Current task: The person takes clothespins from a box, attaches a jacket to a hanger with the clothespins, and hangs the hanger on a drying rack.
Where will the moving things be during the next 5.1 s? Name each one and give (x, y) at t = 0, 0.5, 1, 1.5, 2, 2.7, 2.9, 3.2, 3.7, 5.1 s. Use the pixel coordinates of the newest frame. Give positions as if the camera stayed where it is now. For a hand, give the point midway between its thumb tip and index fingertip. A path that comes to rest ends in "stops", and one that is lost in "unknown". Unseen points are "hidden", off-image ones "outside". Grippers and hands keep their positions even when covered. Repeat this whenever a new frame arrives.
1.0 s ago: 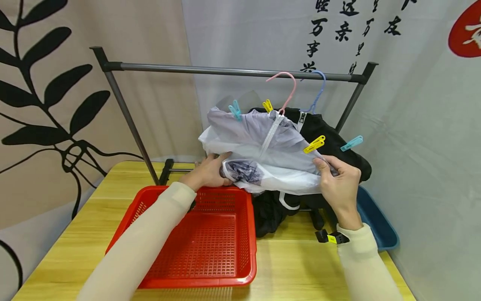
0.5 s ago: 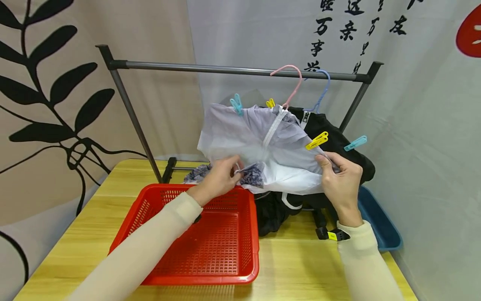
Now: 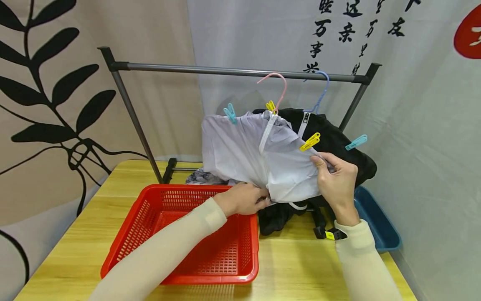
left hand: (263, 201) (251, 193) (231, 184) (218, 178) (206, 170) (189, 160) (184, 156) (174, 149) (152, 136) (133, 120)
right hand: (308, 155) (309, 158) (309, 161) (308, 162) (308, 163) (307, 164) (307, 164) (307, 163) (306, 164) (303, 165)

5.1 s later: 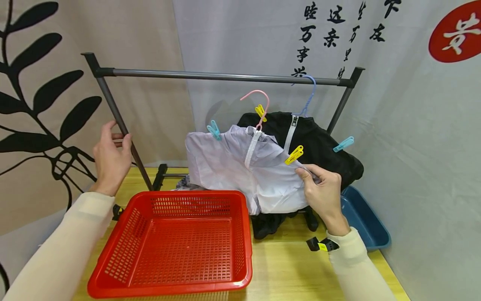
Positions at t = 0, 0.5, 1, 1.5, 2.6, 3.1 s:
lavender-white jacket pinned to a pink hanger: (247, 168) (247, 168) (245, 166) (246, 161) (246, 155) (247, 156)
right hand: (293, 169) (291, 168) (290, 165) (290, 156) (286, 145) (284, 148)

